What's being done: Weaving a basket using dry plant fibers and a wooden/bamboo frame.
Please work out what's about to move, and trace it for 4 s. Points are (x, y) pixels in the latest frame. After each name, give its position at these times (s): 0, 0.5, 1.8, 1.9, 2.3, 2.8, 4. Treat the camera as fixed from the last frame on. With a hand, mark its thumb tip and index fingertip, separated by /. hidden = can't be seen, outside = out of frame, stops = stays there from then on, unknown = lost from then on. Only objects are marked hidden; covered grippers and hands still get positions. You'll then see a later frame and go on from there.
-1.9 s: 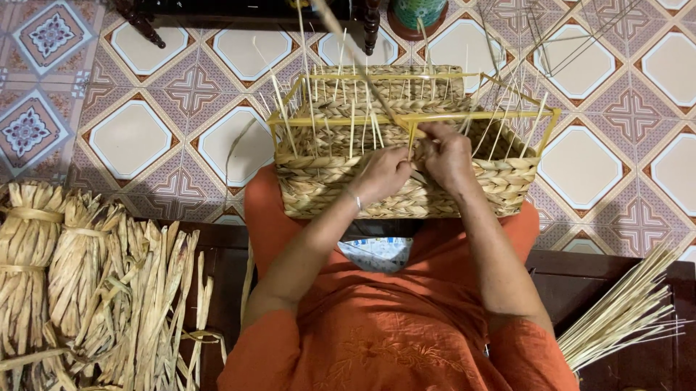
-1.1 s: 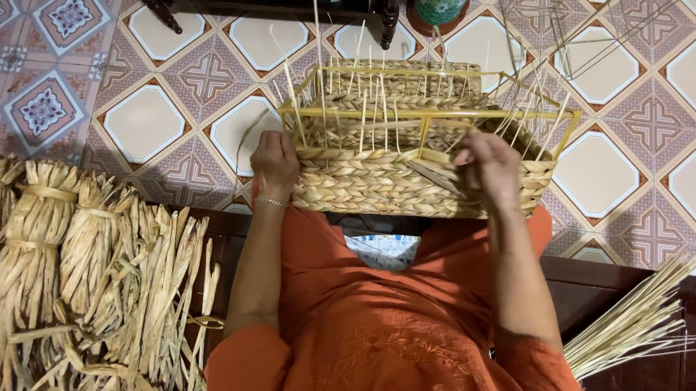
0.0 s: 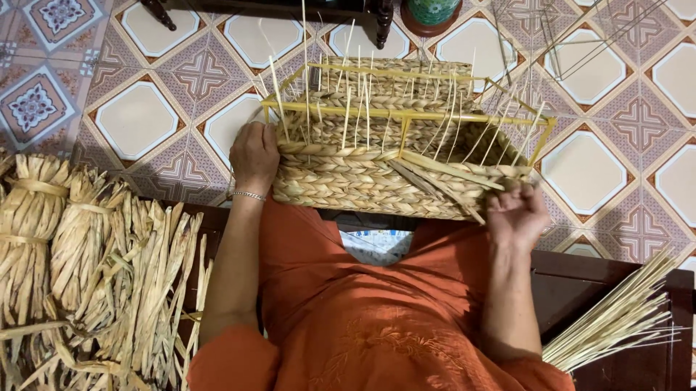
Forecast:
dried fiber strand: (478, 179) (506, 185) hidden hidden hidden hidden hidden
dried fiber strand: (203, 291) (203, 291) (203, 291) (203, 291) (203, 291) (201, 296) (446, 228)
left hand: (269, 125)/(264, 136) (420, 149)/(418, 143) (417, 163)/(416, 157) (414, 161)/(413, 155) (417, 143)/(416, 108) (217, 228)/(202, 218) (384, 206)/(385, 202)
right hand: (536, 187)/(528, 192) (439, 193)/(455, 181) (431, 153)/(451, 156) (431, 153)/(452, 160) (449, 164)/(467, 171) (453, 161)/(470, 169) (403, 198)/(400, 192)

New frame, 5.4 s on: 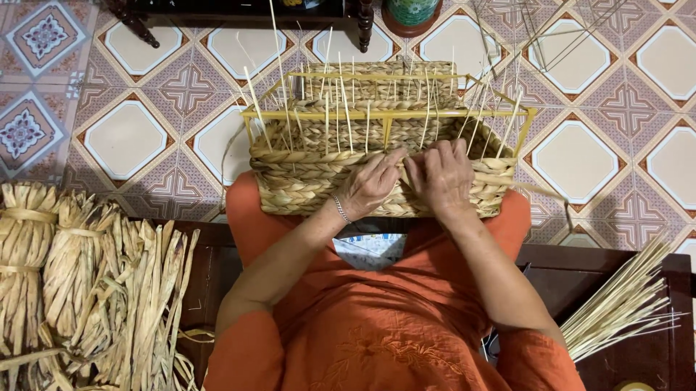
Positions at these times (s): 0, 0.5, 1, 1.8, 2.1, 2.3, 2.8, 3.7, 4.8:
left hand: (397, 169)/(389, 171) (388, 140)/(404, 112) (395, 174)/(407, 166) (404, 156)/(409, 153) (417, 140)/(417, 115) (404, 142)/(418, 133) (414, 168)/(432, 143) (431, 161)/(431, 146) (421, 134)/(431, 126)
right hand: (409, 157)/(423, 160) (417, 193)/(437, 178) (430, 153)/(441, 144) (435, 156)/(454, 153) (436, 181)/(457, 172) (430, 196)/(455, 173) (460, 181)/(465, 180) (471, 151)/(469, 154) (454, 184)/(467, 169)

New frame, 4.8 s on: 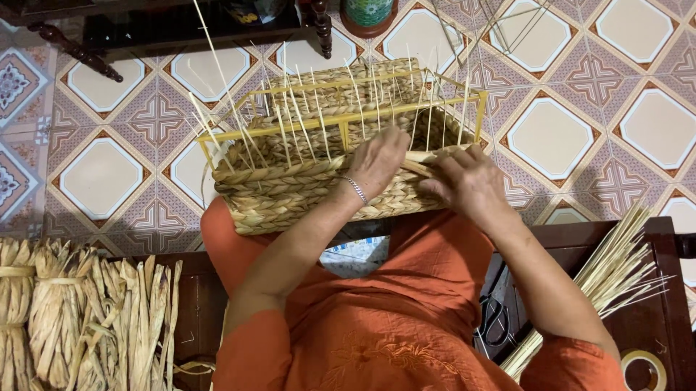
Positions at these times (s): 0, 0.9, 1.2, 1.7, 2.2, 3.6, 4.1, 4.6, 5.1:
left hand: (389, 136)/(397, 127) (411, 166)/(412, 158) (406, 164)/(404, 168) (402, 161)/(400, 148) (407, 140)/(407, 113) (417, 150)/(414, 154) (413, 135)/(421, 131) (443, 173)/(444, 156) (433, 152)/(432, 154)
right hand: (424, 182)/(435, 165) (439, 155)/(441, 156) (439, 144)/(442, 142) (415, 150)/(440, 146) (438, 181)/(452, 165) (446, 149)/(464, 148) (462, 172)/(470, 163) (472, 135)/(475, 133) (449, 149)/(477, 143)

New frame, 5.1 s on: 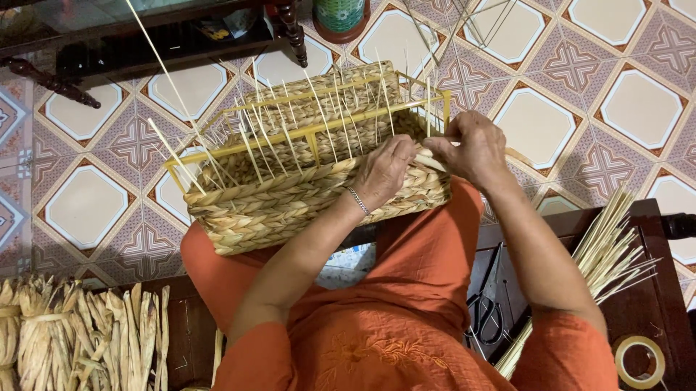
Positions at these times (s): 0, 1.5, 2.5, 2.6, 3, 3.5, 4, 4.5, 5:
woven basket with yellow frame: (316, 166) (329, 171) (342, 163) (340, 161) (299, 181) (297, 176) stops
long dried fiber strand: hidden (233, 362) (171, 312) (207, 321) (365, 193) (457, 187) (477, 167) (486, 166) (463, 153)
left hand: (409, 152)/(408, 153) (186, 192)/(179, 188) (190, 311)/(188, 310) (217, 298)/(217, 292) (338, 239)/(342, 238) (376, 180)/(374, 174) (387, 168)/(390, 165) (390, 160)/(390, 160) (379, 155)/(391, 143)
right hand: (424, 146)/(451, 138) (445, 138)/(454, 149) (458, 134)/(468, 147) (457, 130)/(467, 142) (410, 190)/(405, 183) (558, 118)/(559, 131) (409, 158)/(418, 158) (400, 161)/(418, 153) (488, 153)/(522, 137)

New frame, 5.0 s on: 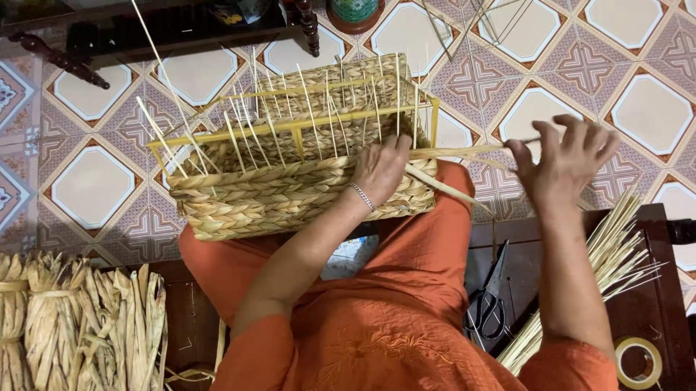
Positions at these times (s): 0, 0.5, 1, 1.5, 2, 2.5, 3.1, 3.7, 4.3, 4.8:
left hand: (388, 151)/(400, 139) (404, 167)/(419, 141) (419, 158)/(414, 154) (409, 146)/(410, 138) (408, 152)/(426, 142) (422, 154)/(422, 149) (421, 145)/(420, 143) (416, 137)/(418, 144) (428, 146)/(419, 164) (409, 147)/(406, 159)
right hand: (498, 151)/(532, 136) (448, 156)/(455, 156) (445, 138)/(453, 138) (434, 155)/(447, 154) (468, 174)/(474, 174) (466, 139)/(479, 125) (442, 133)/(438, 125) (458, 138)/(449, 126) (470, 137)/(461, 139) (525, 146)/(489, 144)

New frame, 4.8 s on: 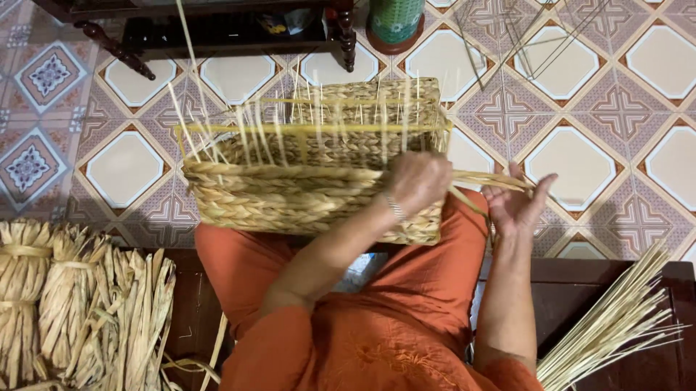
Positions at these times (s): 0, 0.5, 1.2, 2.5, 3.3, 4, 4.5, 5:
woven basket with yellow frame: (315, 174) (304, 186) (355, 169) (361, 173) (354, 182) (361, 182) (358, 183) (352, 179)
left hand: (437, 163)/(433, 174) (311, 183)/(309, 192) (248, 179)/(250, 179) (303, 175)/(299, 189) (326, 202)/(316, 193) (307, 188)/(314, 182) (225, 241)/(225, 242) (172, 289)/(166, 282)
right hand: (557, 177)/(519, 170) (424, 139)/(413, 142) (500, 185)/(475, 165) (352, 176)/(362, 176) (344, 174)/(350, 174) (355, 194)/(376, 182) (389, 208)/(401, 214) (390, 214)/(400, 216)

